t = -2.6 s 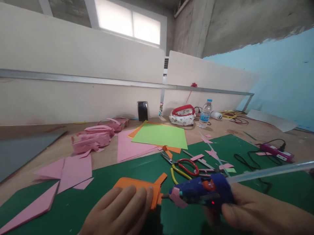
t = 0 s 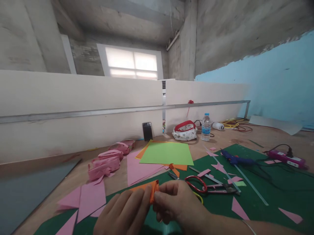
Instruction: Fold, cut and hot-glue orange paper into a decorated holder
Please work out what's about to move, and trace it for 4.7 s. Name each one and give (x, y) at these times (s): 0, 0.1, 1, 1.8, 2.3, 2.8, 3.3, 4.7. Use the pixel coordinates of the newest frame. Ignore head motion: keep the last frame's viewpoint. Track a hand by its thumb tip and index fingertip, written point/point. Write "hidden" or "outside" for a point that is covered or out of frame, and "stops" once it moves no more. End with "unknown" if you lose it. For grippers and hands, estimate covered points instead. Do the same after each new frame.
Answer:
folded orange paper holder: (146, 191) (147, 187) (155, 198) (158, 200) (158, 204) (159, 204) (164, 203) (161, 195)
right hand: (151, 198)/(153, 205) (156, 194)/(155, 201) (169, 204)/(166, 211) (175, 207)/(164, 210) (174, 205)/(169, 213) (171, 204)/(169, 212) (171, 207)/(172, 208) (168, 200)/(168, 204)

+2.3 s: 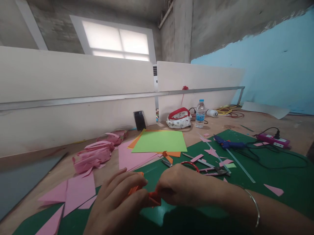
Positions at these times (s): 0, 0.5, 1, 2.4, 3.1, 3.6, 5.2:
folded orange paper holder: (147, 195) (148, 195) (153, 193) (150, 187) (153, 191) hidden (143, 203)
left hand: (142, 201)/(147, 200) (145, 198)/(146, 199) (146, 205)/(155, 197) (140, 200)/(151, 197) (143, 208)/(150, 197) (146, 202)/(154, 197) (151, 199)/(151, 199)
right hand: (164, 194)/(160, 202) (161, 193)/(160, 201) (162, 196)/(163, 197) (157, 191)/(158, 195) (158, 191)/(158, 201) (160, 195)/(159, 197) (159, 193)/(159, 208)

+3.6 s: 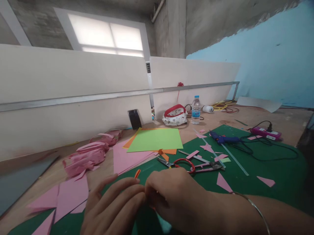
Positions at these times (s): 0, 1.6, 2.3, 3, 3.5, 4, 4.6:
folded orange paper holder: hidden (132, 207) (128, 201) (135, 182) (142, 194) (132, 168) (135, 172)
left hand: (138, 204)/(146, 198) (143, 201)/(143, 201) (137, 196)/(140, 201) (145, 203)/(146, 205) (142, 205)/(147, 181) unknown
right hand: (153, 196)/(151, 198) (148, 196)/(150, 210) (141, 205)/(137, 208) (152, 196)/(148, 198) (146, 193)/(149, 193) (159, 172)/(152, 173) (159, 180)/(153, 182)

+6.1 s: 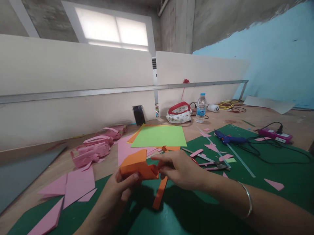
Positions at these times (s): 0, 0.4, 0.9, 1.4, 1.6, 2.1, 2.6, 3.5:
folded orange paper holder: (138, 166) (139, 165) (143, 166) (147, 151) (151, 144) (153, 138) (148, 147) (138, 176)
narrow orange paper strip: (160, 193) (160, 193) (160, 193) (160, 193) (160, 193) (166, 196) (124, 166) (128, 160)
left hand: (143, 171)/(142, 162) (144, 171)/(140, 159) (142, 182)/(140, 158) (130, 178)/(132, 172) (139, 180)/(142, 172) (160, 196)/(163, 204) (131, 164)/(126, 151) (144, 182)/(142, 165)
right hand: (163, 169)/(148, 164) (158, 169)/(154, 174) (164, 165)/(165, 172) (166, 153)/(164, 161) (167, 147)/(166, 156) (170, 141)/(169, 149) (167, 149)/(165, 158) (162, 168)/(149, 158)

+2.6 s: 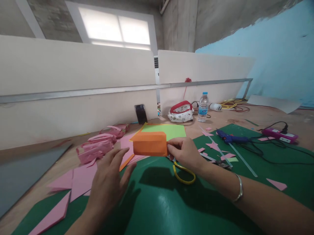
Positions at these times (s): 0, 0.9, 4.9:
folded orange paper holder: (150, 144) (140, 171) (127, 175)
red and yellow handled scissors: (182, 170) (182, 170) (197, 146)
narrow orange paper strip: (127, 162) (130, 156) hidden
left hand: (133, 161)/(128, 148) (146, 177)/(144, 161) unknown
right hand: (169, 146)/(167, 155) (163, 164)/(151, 155) (204, 161)/(195, 154)

